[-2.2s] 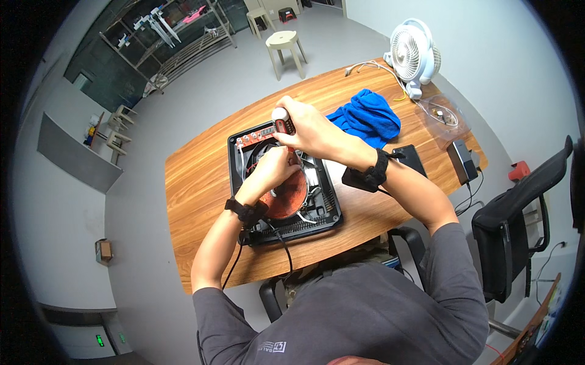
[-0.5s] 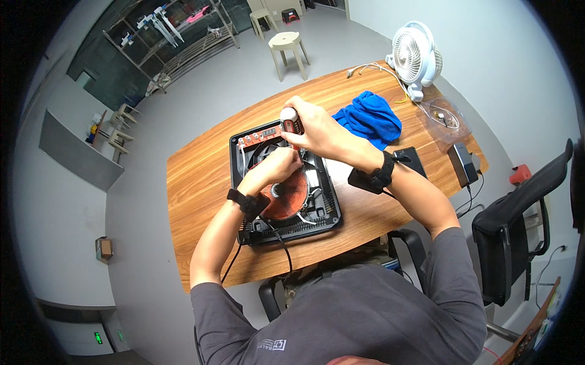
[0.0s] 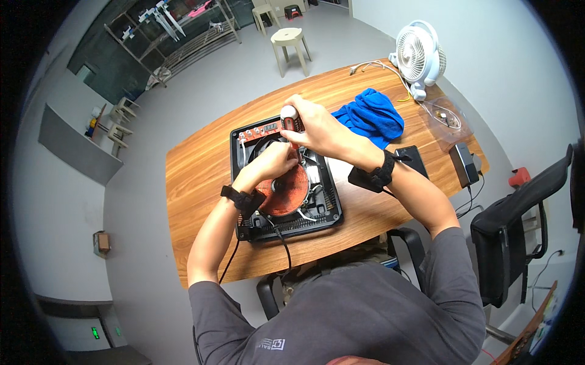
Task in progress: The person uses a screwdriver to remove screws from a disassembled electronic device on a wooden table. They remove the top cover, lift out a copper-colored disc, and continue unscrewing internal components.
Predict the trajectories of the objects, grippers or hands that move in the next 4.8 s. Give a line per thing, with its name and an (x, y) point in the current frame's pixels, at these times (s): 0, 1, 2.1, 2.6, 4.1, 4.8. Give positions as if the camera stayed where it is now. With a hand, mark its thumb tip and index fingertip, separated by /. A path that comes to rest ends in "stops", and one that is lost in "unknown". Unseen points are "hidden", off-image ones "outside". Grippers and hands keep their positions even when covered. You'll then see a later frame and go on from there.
left hand: (296, 161)/(294, 159) (300, 158)/(298, 149) (297, 153)/(296, 147) (298, 163)/(296, 154) (303, 162)/(296, 157) (295, 159)/(288, 156)
right hand: (283, 131)/(287, 110) (287, 139)/(280, 111) (284, 135)/(285, 107) (286, 133)/(284, 101) (288, 131)/(286, 98) (282, 130)/(281, 99)

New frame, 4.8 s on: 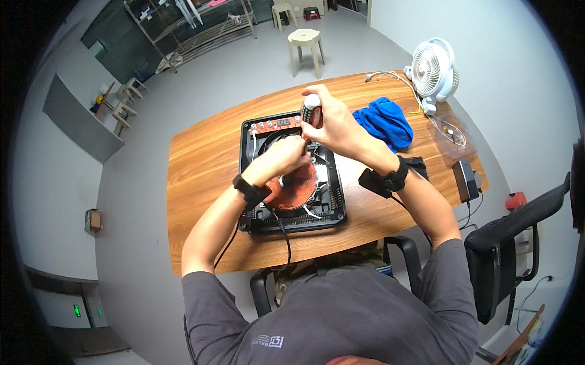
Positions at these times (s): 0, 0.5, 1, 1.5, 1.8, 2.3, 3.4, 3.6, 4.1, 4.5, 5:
red and black screwdriver with white cap: (311, 115) (233, 152) (228, 159) (243, 158) (254, 164) (258, 177) (252, 192) (254, 186) (251, 186) (247, 184) (252, 186)
left hand: (305, 156)/(299, 152) (223, 188)/(220, 186) (221, 199)/(219, 197) (241, 184)/(244, 174) (267, 194)/(267, 184) (268, 208)/(272, 201) (261, 205)/(261, 195) (265, 202)/(263, 193) (270, 195)/(257, 186) stops
right hand: (301, 124)/(304, 95) (225, 160)/(227, 135) (223, 164)/(224, 142) (234, 164)/(236, 143) (246, 172)/(244, 148) (249, 187)/(247, 164) (253, 208)/(242, 191) (257, 203)/(244, 188) (247, 201)/(242, 182) (242, 202)/(240, 176) (244, 199)/(238, 172)

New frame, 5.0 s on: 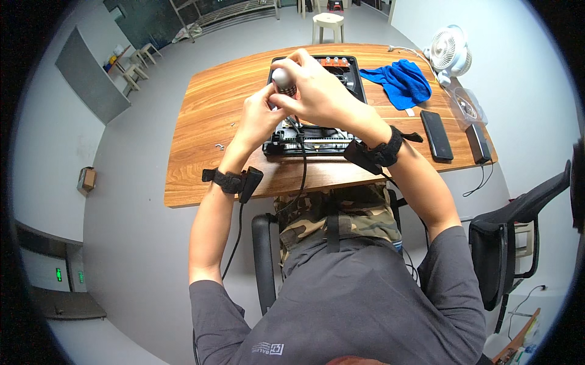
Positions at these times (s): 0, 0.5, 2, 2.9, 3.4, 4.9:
red and black screwdriver with white cap: (285, 87) (280, 86) (290, 84) (301, 75) (304, 78) (377, 83)
left hand: (295, 104)/(289, 94) (294, 103)/(288, 91) (295, 105)/(292, 95) (296, 123)/(293, 119) (297, 118)/(291, 117) (234, 129)/(230, 133)
right hand: (277, 91)/(278, 63) (277, 94)/(276, 65) (284, 96)/(289, 71) (288, 88)/(299, 70) (293, 93)/(306, 76) (363, 80)/(375, 70)

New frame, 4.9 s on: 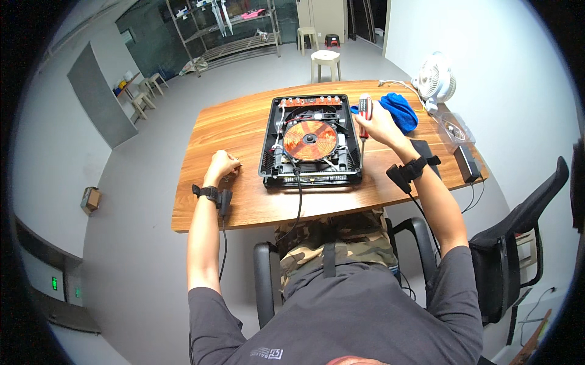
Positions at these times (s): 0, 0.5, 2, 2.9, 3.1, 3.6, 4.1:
red and black screwdriver with white cap: (365, 119) (371, 146) stops
copper coil disc: (311, 140) (311, 140) (309, 141) (317, 127) stops
left hand: (238, 164)/(234, 168) (235, 162)/(234, 165) (287, 142)/(283, 140) (288, 128)/(286, 132) (291, 122)/(288, 124) (291, 121)/(288, 118) (292, 124)/(291, 120)
right hand: (353, 117)/(364, 106) (366, 143)/(377, 138) (332, 134)/(341, 137) (338, 119)/(345, 130) (338, 117)/(346, 127) (337, 120)/(344, 126) (348, 118)/(356, 124)

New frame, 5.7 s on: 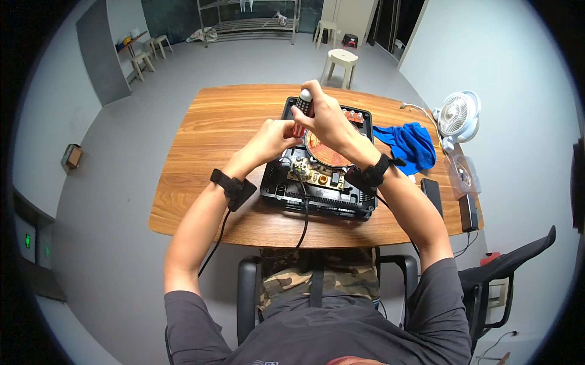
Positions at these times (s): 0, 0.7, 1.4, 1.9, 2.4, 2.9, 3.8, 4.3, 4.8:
left hand: (302, 140)/(299, 134) (301, 143)/(296, 141) (301, 143)/(297, 139) (298, 143)/(298, 135) (299, 129)/(298, 121) (293, 133)/(287, 124) (288, 139)/(284, 134) stops
right hand: (293, 110)/(306, 93) (291, 118)/(303, 96) (290, 118)/(302, 98) (289, 120)/(302, 101) (285, 120)/(299, 107) (280, 118)/(288, 111) (281, 124)/(288, 116) (283, 127)/(286, 117) (282, 129)/(289, 113)

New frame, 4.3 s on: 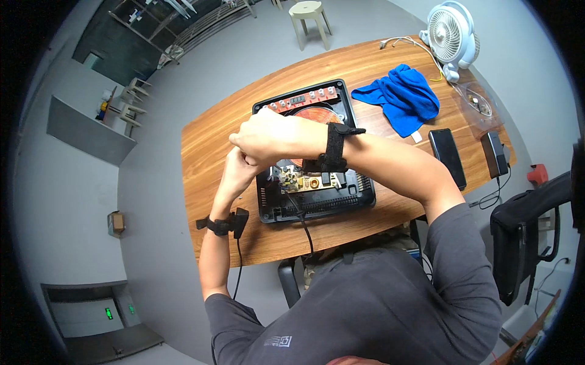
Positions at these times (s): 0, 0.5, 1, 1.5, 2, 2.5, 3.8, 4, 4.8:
red and black screwdriver with white cap: hidden hidden (245, 152) (248, 145) (244, 145) (244, 145) (248, 142) (246, 143) (219, 144)
left hand: (268, 159)/(263, 151) (264, 157)/(261, 152) (265, 158)/(260, 148) (268, 157)/(264, 146) (268, 160)/(263, 152) (270, 160)/(263, 151) (264, 157)/(261, 151) (263, 157)/(260, 150) (249, 172)/(248, 170)
right hand: (251, 158)/(250, 144) (251, 162)/(250, 139) (250, 158)/(247, 139) (253, 150)/(254, 131) (248, 153)/(247, 132) (246, 153)/(245, 130) (246, 151)/(248, 132) (244, 151)/(245, 131) (213, 156)/(213, 130)

